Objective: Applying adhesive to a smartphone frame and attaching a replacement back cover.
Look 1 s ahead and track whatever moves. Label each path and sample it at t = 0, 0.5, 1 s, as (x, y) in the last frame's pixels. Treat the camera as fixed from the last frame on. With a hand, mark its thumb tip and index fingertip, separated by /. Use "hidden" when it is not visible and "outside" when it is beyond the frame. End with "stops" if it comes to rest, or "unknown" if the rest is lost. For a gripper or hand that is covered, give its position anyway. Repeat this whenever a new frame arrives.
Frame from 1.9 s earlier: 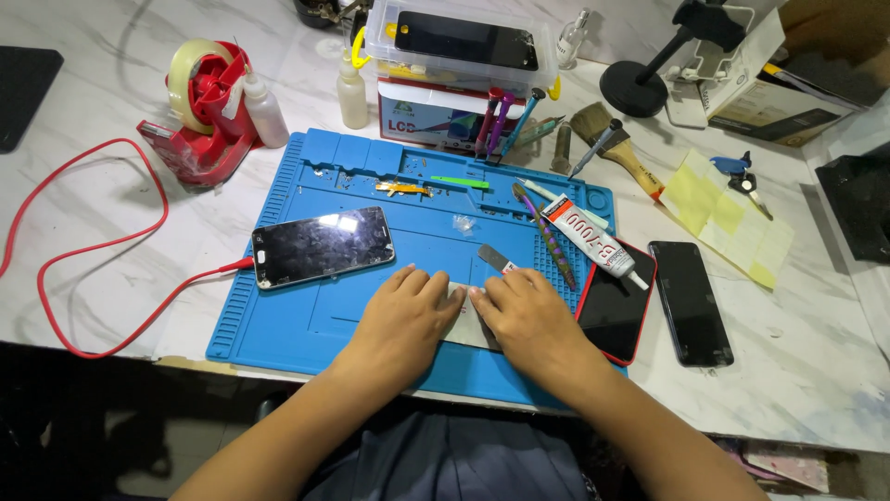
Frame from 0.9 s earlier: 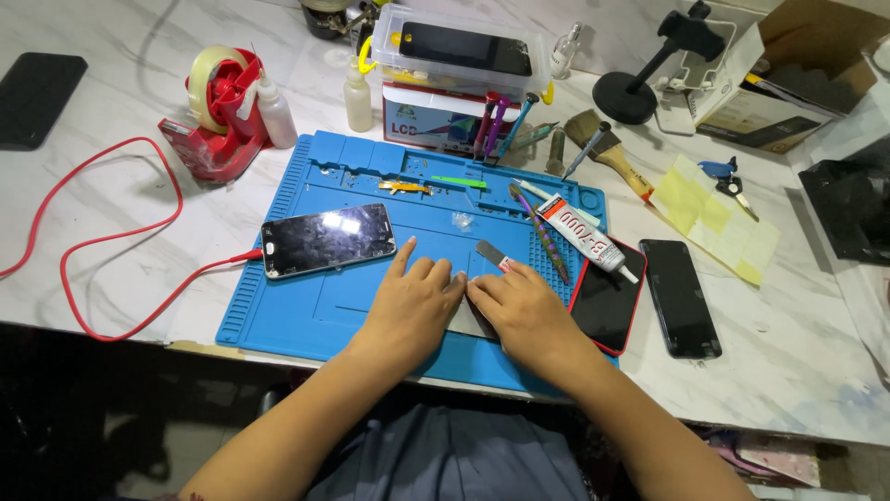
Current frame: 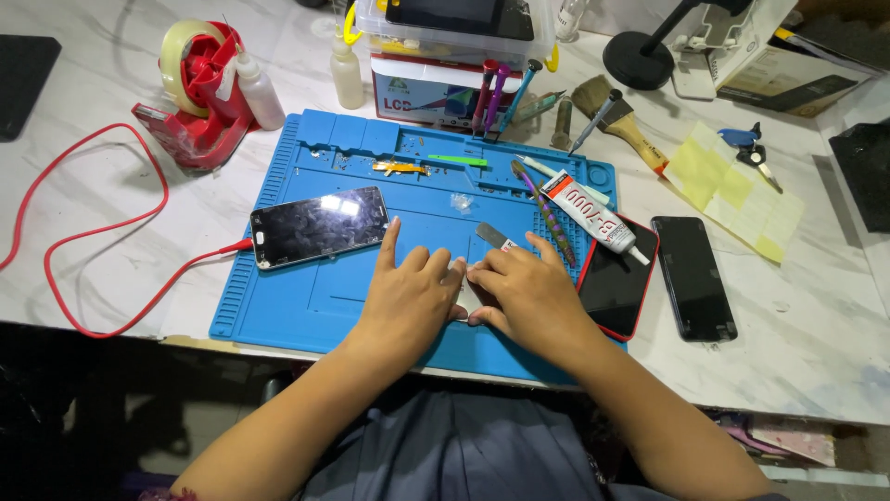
left hand: (460, 311)/(457, 266) (442, 316)/(444, 278) (433, 320)/(435, 284)
right hand: (472, 317)/(474, 281) (495, 331)/(484, 286) (511, 337)/(501, 293)

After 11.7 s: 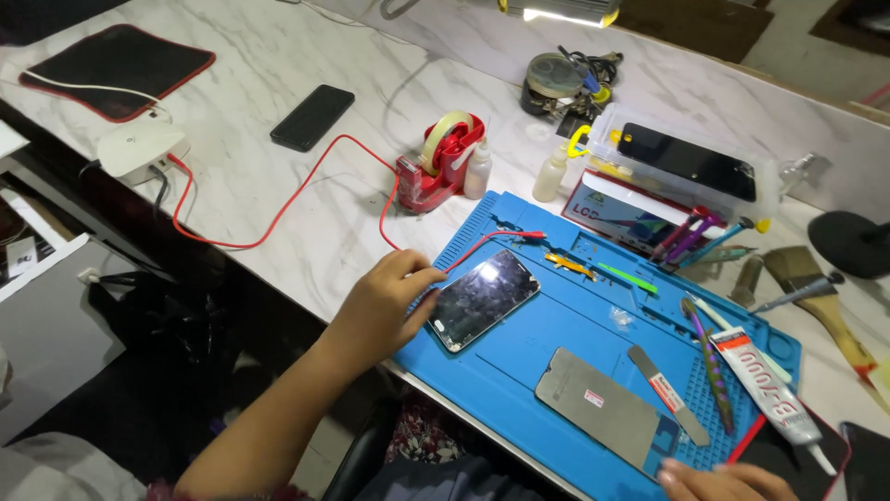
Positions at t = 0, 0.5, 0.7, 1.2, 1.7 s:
smartphone with cracked screen: (484, 299) (467, 312) (464, 313) (553, 310) (598, 345)
red charging cable: (343, 136) (339, 142) (326, 154) (299, 187) (325, 190)
left hand: (436, 291)/(446, 279) (506, 232)/(505, 234) (457, 247)/(469, 237) (468, 304)/(474, 286) (527, 347)/(528, 335)
right hand: outside/(642, 468) (522, 326)/(485, 306) (508, 311)/(445, 288) (568, 349)/(540, 262) (595, 379)/(598, 291)

